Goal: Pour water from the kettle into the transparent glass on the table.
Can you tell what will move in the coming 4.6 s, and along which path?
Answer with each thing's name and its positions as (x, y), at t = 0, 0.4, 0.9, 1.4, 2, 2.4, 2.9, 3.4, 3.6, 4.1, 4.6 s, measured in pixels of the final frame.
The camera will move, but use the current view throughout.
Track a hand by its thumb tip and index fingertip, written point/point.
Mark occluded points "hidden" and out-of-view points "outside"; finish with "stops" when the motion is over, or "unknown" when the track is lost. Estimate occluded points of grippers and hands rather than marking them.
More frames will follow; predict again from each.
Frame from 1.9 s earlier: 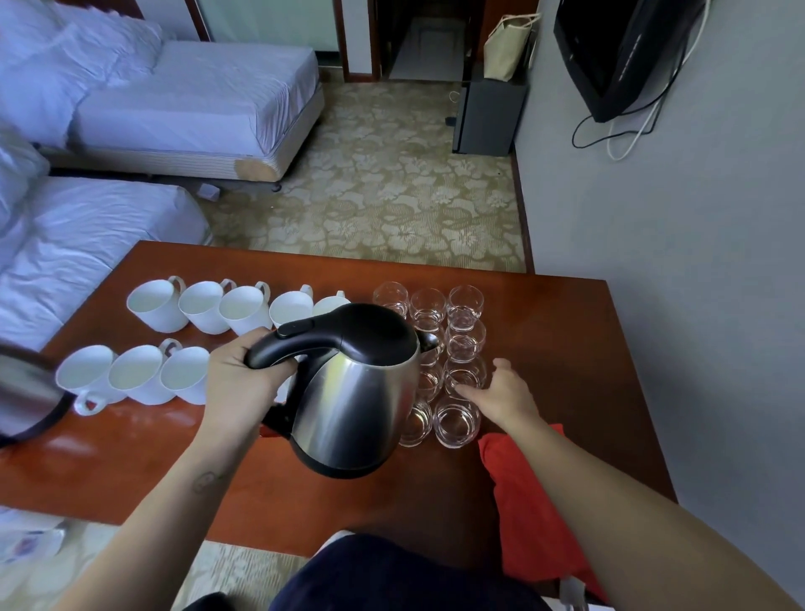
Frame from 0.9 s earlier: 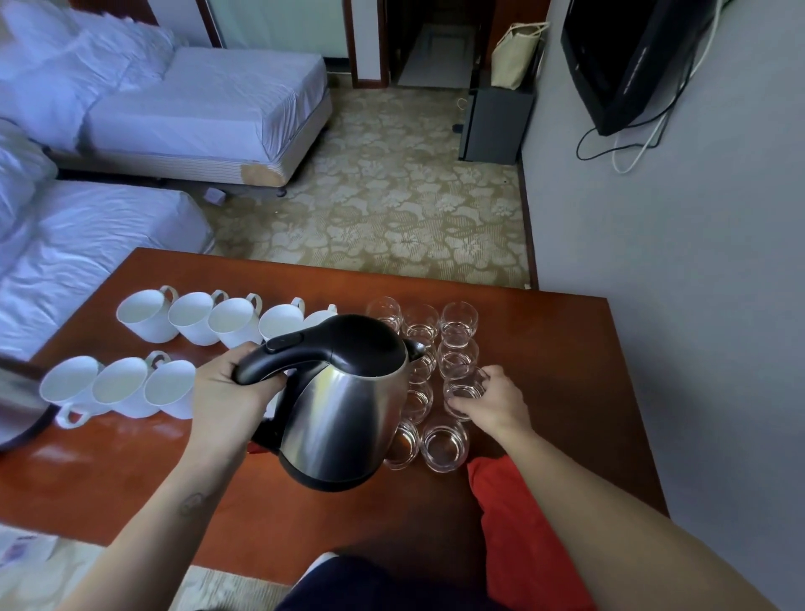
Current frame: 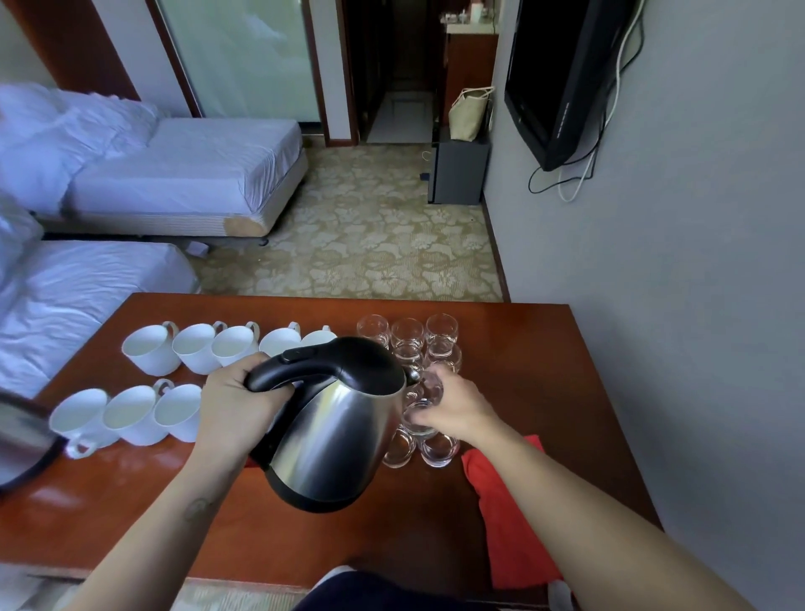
steel kettle with black handle: (333, 423) (329, 424) (327, 421) (325, 416) (325, 418) (325, 418) (326, 419) (332, 421) (337, 417) (342, 388) (334, 382)
clear drinking glass: (424, 402) (425, 407) (424, 403) (422, 399) (423, 400) (423, 401) (423, 401) (424, 400) (428, 397) (448, 376) (442, 393)
left hand: (289, 388)/(290, 382) (287, 384)/(290, 376) (296, 379)/(303, 365) (292, 374)/(302, 361) (296, 374)/(301, 363) (296, 374)/(300, 365) (298, 374)/(306, 362) (296, 379)/(304, 368) (294, 385)/(291, 379) (294, 362)/(296, 356) (280, 363)/(283, 356)
right hand: (403, 416)/(420, 372) (409, 421)/(427, 375) (407, 414)/(426, 368) (403, 408)/(425, 366) (403, 409)/(426, 366) (404, 411)/(425, 368) (405, 411)/(427, 365) (408, 408)/(429, 365) (414, 401)/(433, 367) (432, 381)/(459, 360) (430, 404)/(458, 376)

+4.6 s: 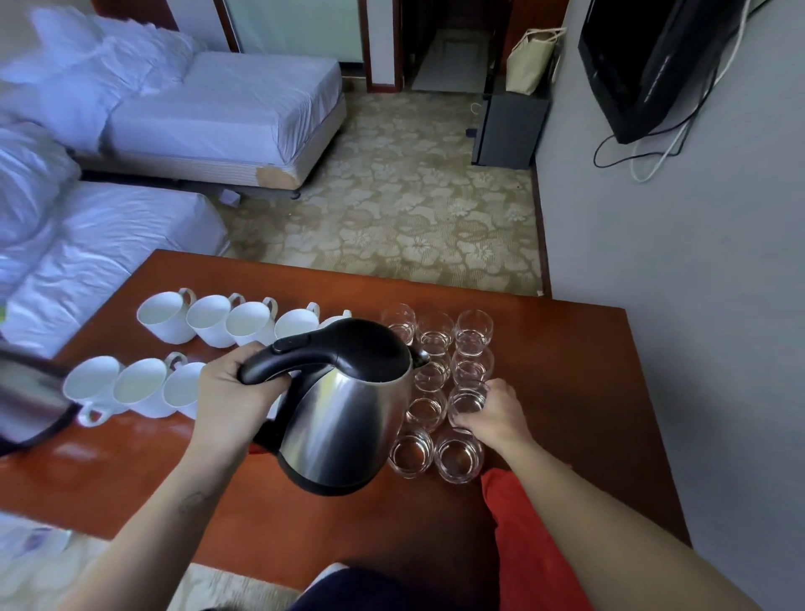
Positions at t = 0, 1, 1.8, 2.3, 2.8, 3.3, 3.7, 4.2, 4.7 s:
steel kettle with black handle: (343, 406) (324, 412) (311, 410) (316, 425) (300, 442) (302, 437) (302, 442) stops
left hand: (281, 381)/(287, 370) (263, 391)/(274, 374) (257, 387)/(272, 370) (264, 393)/(273, 378) (274, 390)/(273, 385) (267, 385)/(273, 383) (272, 391)/(279, 381) stops
right hand: (452, 419)/(487, 388) (421, 425)/(443, 381) (409, 422)/(434, 378) (418, 420)/(443, 379) (402, 423)/(427, 378) stops

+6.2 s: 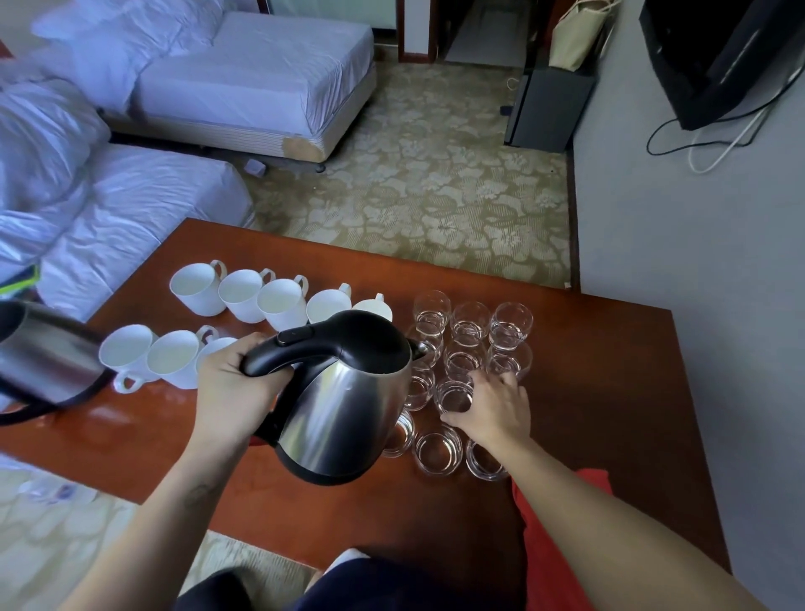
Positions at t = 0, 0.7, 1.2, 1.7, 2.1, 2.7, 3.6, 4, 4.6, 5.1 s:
steel kettle with black handle: (342, 397) (326, 391) (303, 384) (301, 410) (297, 451) (322, 483) (325, 465) (317, 472) (320, 476) (317, 463)
clear drinking glass: (418, 388) (418, 388) (411, 385) (420, 378) (433, 402) (444, 429) (455, 425) stops
left hand: (289, 371)/(290, 364) (267, 366)/(273, 353) (240, 362)/(252, 346) (242, 377)/(248, 367) (249, 398)/(257, 383) (282, 423)/(288, 407) (296, 393)/(296, 390) (293, 394)/(287, 397) (298, 392)/(299, 383) (299, 384)/(295, 391)
right hand: (438, 409)/(471, 371) (404, 396)/(433, 363) (395, 391)/(423, 357) (396, 389)/(432, 355) (411, 419)/(446, 373) (421, 446)/(452, 387) (430, 447)/(462, 390) stops

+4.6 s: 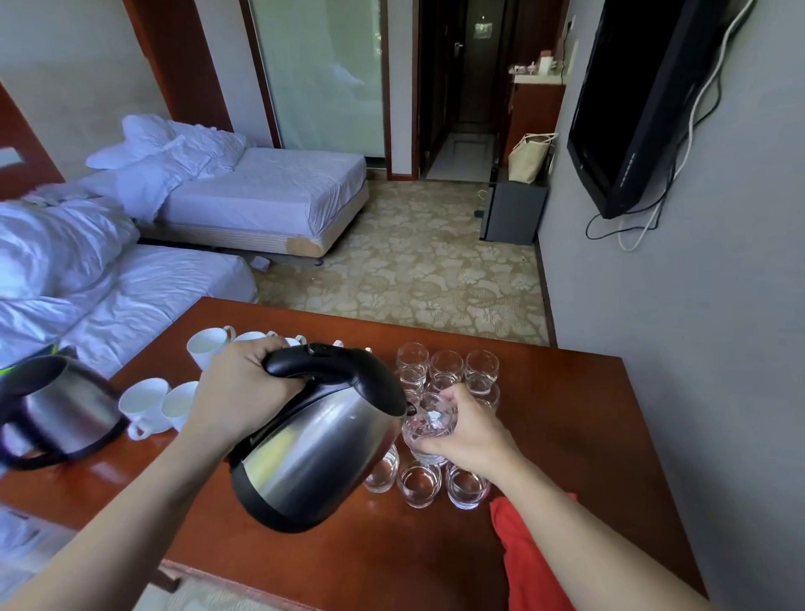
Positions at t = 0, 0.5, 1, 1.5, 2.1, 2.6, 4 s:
steel kettle with black handle: (317, 437) (315, 430) (314, 431) (315, 428) (303, 365) (324, 326) (340, 293)
clear drinking glass: (430, 427) (427, 429) (420, 426) (419, 425) (405, 388) (397, 379) (396, 426)
left hand: (303, 376)/(305, 362) (304, 372)/(302, 371) (299, 375)/(298, 375) (289, 376)/(291, 369) (249, 336)/(252, 326) (279, 306)/(281, 293) (304, 277)/(303, 265)
right hand: (409, 438)/(437, 395) (410, 441)/(436, 398) (403, 439)/(431, 397) (400, 435)/(428, 398) (386, 395)/(414, 364) (376, 380)/(406, 358) (408, 357)/(427, 346)

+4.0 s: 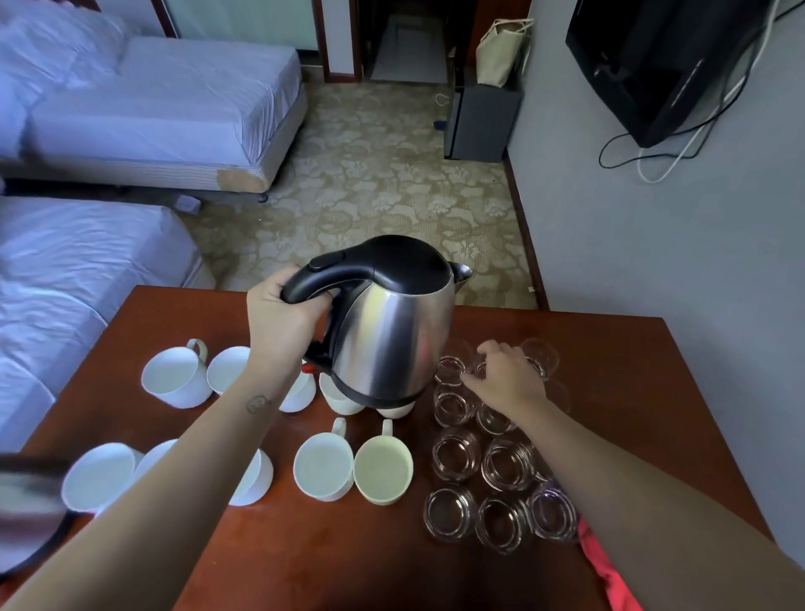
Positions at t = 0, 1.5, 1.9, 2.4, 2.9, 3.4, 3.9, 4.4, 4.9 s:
steel kettle with black handle: (390, 321) (362, 335) (341, 374) (339, 354) (325, 339) (324, 340) (327, 339) (333, 340) (334, 342)
clear drinking glass: (453, 363) (452, 352) (459, 363) (468, 356) (468, 355) (474, 361) (471, 362) stops
left hand: (326, 299)/(327, 285) (307, 287)/(308, 275) (300, 300)/(304, 284) (300, 268)/(313, 260) (305, 244)/(317, 238) (304, 246)/(316, 238) (307, 247)/(320, 238) (317, 249)/(329, 242) (319, 250)/(334, 243)
right hand: (462, 371)/(479, 349) (434, 365)/(462, 329) (444, 377)/(463, 343) (444, 367)/(476, 315) (445, 367)/(480, 304) (450, 374)/(484, 319) (451, 376)/(488, 318) (455, 381)/(490, 322) (452, 384)/(487, 325)

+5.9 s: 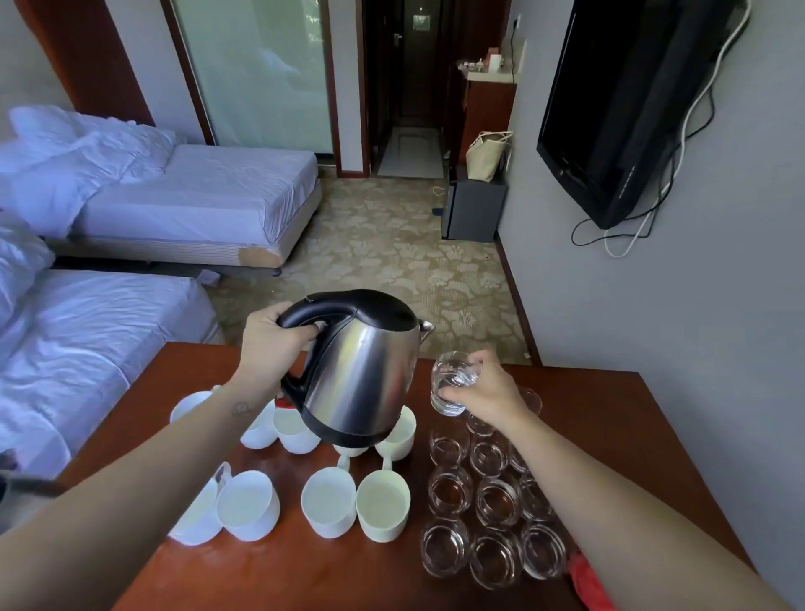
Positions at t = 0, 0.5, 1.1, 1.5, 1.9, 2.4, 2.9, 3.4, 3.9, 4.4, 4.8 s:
steel kettle with black handle: (360, 368) (363, 341) (370, 340) (376, 346) (404, 357) (414, 357) (404, 360) (370, 383) (356, 395) stops
clear drinking glass: (453, 384) (442, 377) (439, 407) (442, 412) (442, 412) (442, 412) (442, 412) hidden hidden hidden hidden
clear drinking glass: (481, 422) (481, 422) (481, 422) (481, 422) (481, 422) (479, 415) (476, 386) (449, 404) (441, 410) stops
left hand: (313, 334)/(319, 317) (317, 319)/(321, 300) (328, 321)/(333, 308) (332, 326)/(337, 315) (365, 335)/(367, 325) (371, 337)/(380, 325) (364, 336)/(374, 326) (351, 340)/(358, 330) (349, 344)/(356, 337) (349, 340)/(352, 338) (352, 341)/(359, 339)
right hand: (438, 391)/(467, 359) (429, 382)/(449, 350) (430, 413)/(446, 378) (439, 396)/(453, 372) (474, 425)/(486, 381) (471, 417)/(490, 383) (461, 388)/(488, 357) (432, 410)/(453, 371) (422, 421)/(443, 373) (424, 422)/(446, 372) (428, 424)/(447, 373)

